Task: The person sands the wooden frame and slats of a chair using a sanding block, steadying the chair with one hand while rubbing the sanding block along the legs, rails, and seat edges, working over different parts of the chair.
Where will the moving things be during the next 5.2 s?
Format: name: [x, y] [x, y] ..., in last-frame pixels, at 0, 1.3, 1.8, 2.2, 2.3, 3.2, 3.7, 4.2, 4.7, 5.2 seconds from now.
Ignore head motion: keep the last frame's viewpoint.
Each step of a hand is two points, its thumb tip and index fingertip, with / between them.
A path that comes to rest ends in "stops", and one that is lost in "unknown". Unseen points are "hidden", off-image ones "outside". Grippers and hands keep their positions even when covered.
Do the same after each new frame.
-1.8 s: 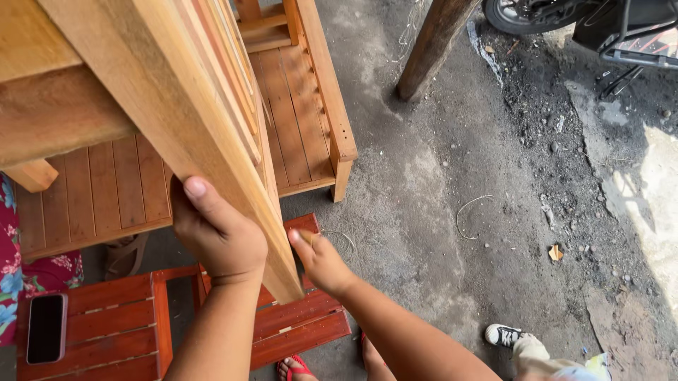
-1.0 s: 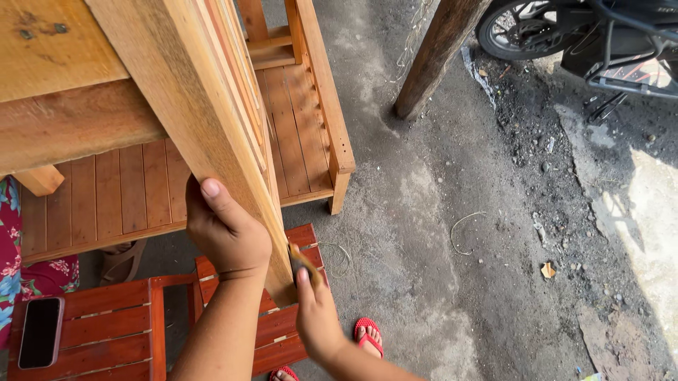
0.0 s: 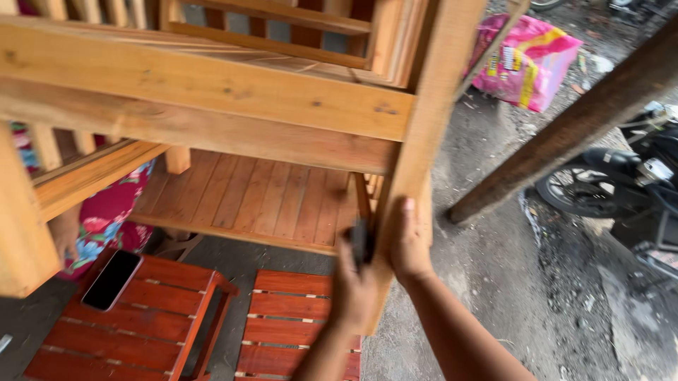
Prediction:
dark sandpaper sanding block: [359, 241] [386, 212] [371, 207] [371, 199] [373, 208] [378, 225] [381, 211] [361, 282] [362, 275] [374, 239]
left hand: [374, 253]/[365, 234] [396, 215]/[385, 187] [383, 195]/[388, 201] [381, 197]/[389, 219] [381, 197]/[389, 213] [379, 230]/[387, 216] [383, 228]/[390, 225] [362, 280]/[364, 263] [365, 278]/[371, 264] [372, 252]/[378, 236]
right hand: [409, 196]/[403, 185] [412, 215]/[406, 201] [403, 213]/[395, 203] [405, 212]/[395, 204] [405, 212]/[395, 205] [421, 208]/[408, 198] [420, 205]/[412, 193] [407, 221]/[408, 205] [412, 222]/[410, 210] [410, 224]/[409, 212]

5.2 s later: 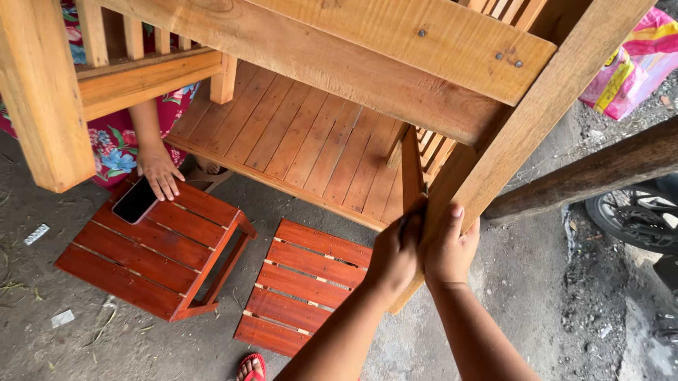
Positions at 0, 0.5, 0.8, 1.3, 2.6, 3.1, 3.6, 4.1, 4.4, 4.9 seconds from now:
dark sandpaper sanding block: [413, 215] [435, 183] [382, 266] [409, 226] [427, 162] [414, 210] [378, 287] [402, 240] [401, 234] [378, 276]
left hand: [409, 227]/[418, 212] [436, 197]/[441, 195] [386, 262]/[390, 247] [414, 217]/[426, 203] [436, 159]/[448, 165] [421, 203]/[434, 184] [386, 278]/[393, 253] [406, 232]/[413, 221] [403, 233]/[412, 218] [382, 265]/[389, 248]
right hand: [460, 206]/[457, 194] [458, 206]/[456, 190] [457, 212]/[458, 190] [469, 208]/[452, 197] [451, 212]/[506, 206] [452, 214]/[504, 205] [459, 213]/[508, 199] [465, 213]/[505, 197] [463, 211]/[506, 196] [459, 212]/[495, 195]

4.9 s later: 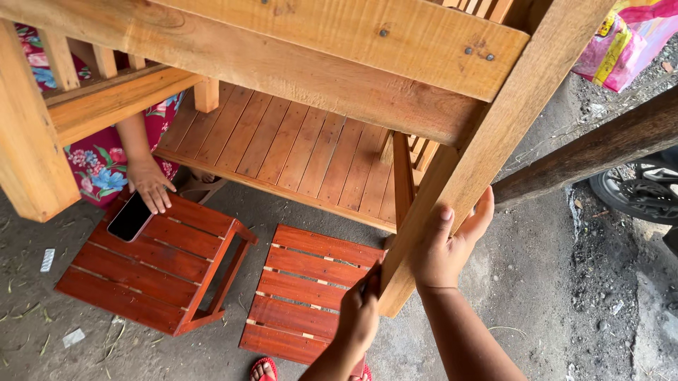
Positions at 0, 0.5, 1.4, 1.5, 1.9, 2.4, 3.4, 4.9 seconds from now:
dark sandpaper sanding block: [374, 277] [382, 260] [384, 259] [383, 260] [385, 254] [401, 219] [413, 213] [351, 292]
left hand: [377, 266]/[383, 248] [382, 265]/[391, 276] [380, 256]/[389, 262] [383, 258]/[389, 249] [379, 251]/[385, 247] [405, 223]/[409, 205] [417, 216]/[419, 195] [351, 282]/[354, 285]
right hand: [447, 210]/[485, 187] [448, 209]/[488, 189] [445, 211]/[485, 189] [445, 211]/[484, 190] [441, 211]/[478, 191] [439, 211]/[470, 190] [464, 211]/[452, 187] [446, 209]/[452, 190]

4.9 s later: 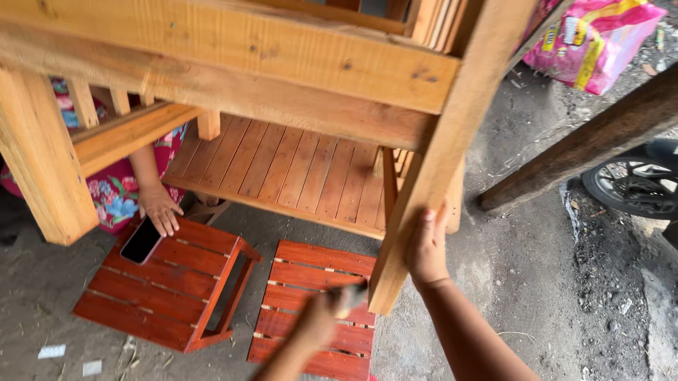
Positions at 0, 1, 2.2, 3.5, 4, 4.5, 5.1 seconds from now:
dark sandpaper sanding block: [350, 297] [457, 314] [406, 294] [429, 300] [418, 301] [451, 222] [454, 177]
left hand: [348, 287]/[352, 291] [380, 124]/[398, 57] [364, 111]/[376, 50] [399, 113]/[402, 42] [396, 115]/[403, 45] [395, 112]/[407, 36] [393, 113]/[402, 43]
right hand: [430, 212]/[435, 194] [435, 329]/[450, 331] [388, 276]/[430, 288] [399, 300]/[434, 298] [382, 304]/[409, 288] [405, 241]/[429, 220] [401, 209]/[419, 175]

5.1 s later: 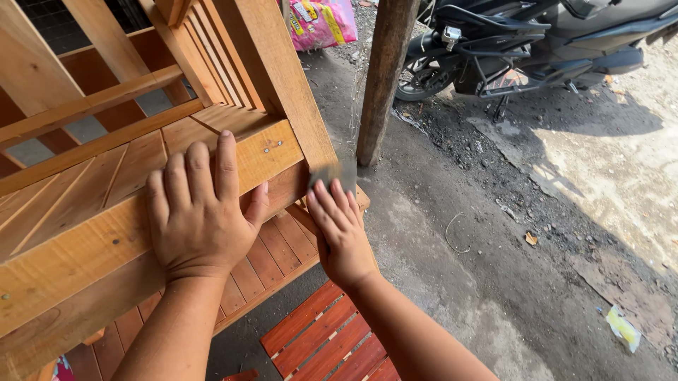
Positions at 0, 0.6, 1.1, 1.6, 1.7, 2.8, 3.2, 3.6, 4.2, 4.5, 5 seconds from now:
dark sandpaper sanding block: [333, 179] [311, 226] [294, 262] [304, 219] [309, 239] [327, 238] [303, 210] [343, 298] [297, 210] [352, 306] [297, 223]
left hand: [259, 180]/[221, 134] [343, 359]/[341, 338] [311, 281]/[281, 233] [293, 203]/[278, 222] [290, 221]/[285, 235] [341, 246]/[291, 238] [294, 214]/[276, 221] [335, 300]/[321, 297] [283, 211]/[271, 223] [332, 303]/[327, 305] [305, 210]/[277, 234]
right hand: [322, 229]/[311, 198] [358, 346]/[352, 339] [370, 222]/[365, 214] [339, 217]/[324, 227] [341, 219]/[330, 228] [335, 195]/[311, 211] [322, 210]/[297, 212] [320, 202]/[298, 215] [322, 203]/[297, 215] [319, 208]/[299, 216] [325, 190]/[296, 217]

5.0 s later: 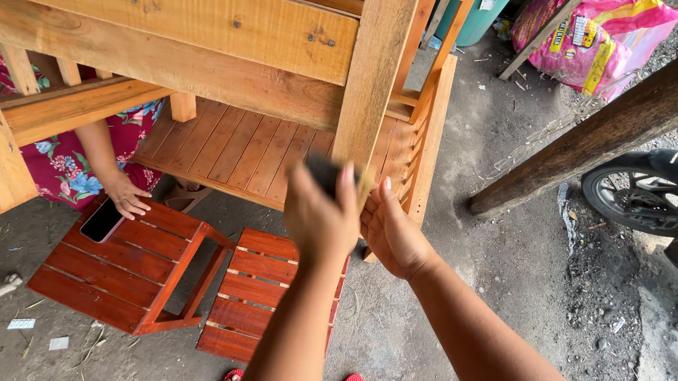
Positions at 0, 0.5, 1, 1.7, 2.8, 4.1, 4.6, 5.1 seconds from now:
dark sandpaper sanding block: [333, 178] [314, 236] [321, 232] [297, 285] [302, 253] [380, 172] [348, 185] [346, 168]
left hand: [349, 174]/[311, 169] [328, 226]/[301, 220] [329, 220]/[305, 217] [321, 297]/[269, 268] [315, 261]/[308, 233] [371, 190]/[388, 175] [349, 172]/[365, 148] [352, 174]/[368, 176]
right hand: [387, 179]/[345, 177] [370, 186]/[350, 172] [364, 153]/[351, 148] [370, 172]/[359, 160] [370, 213]/[365, 186] [417, 240]/[397, 229] [405, 241]/[394, 224] [411, 168]/[401, 155]

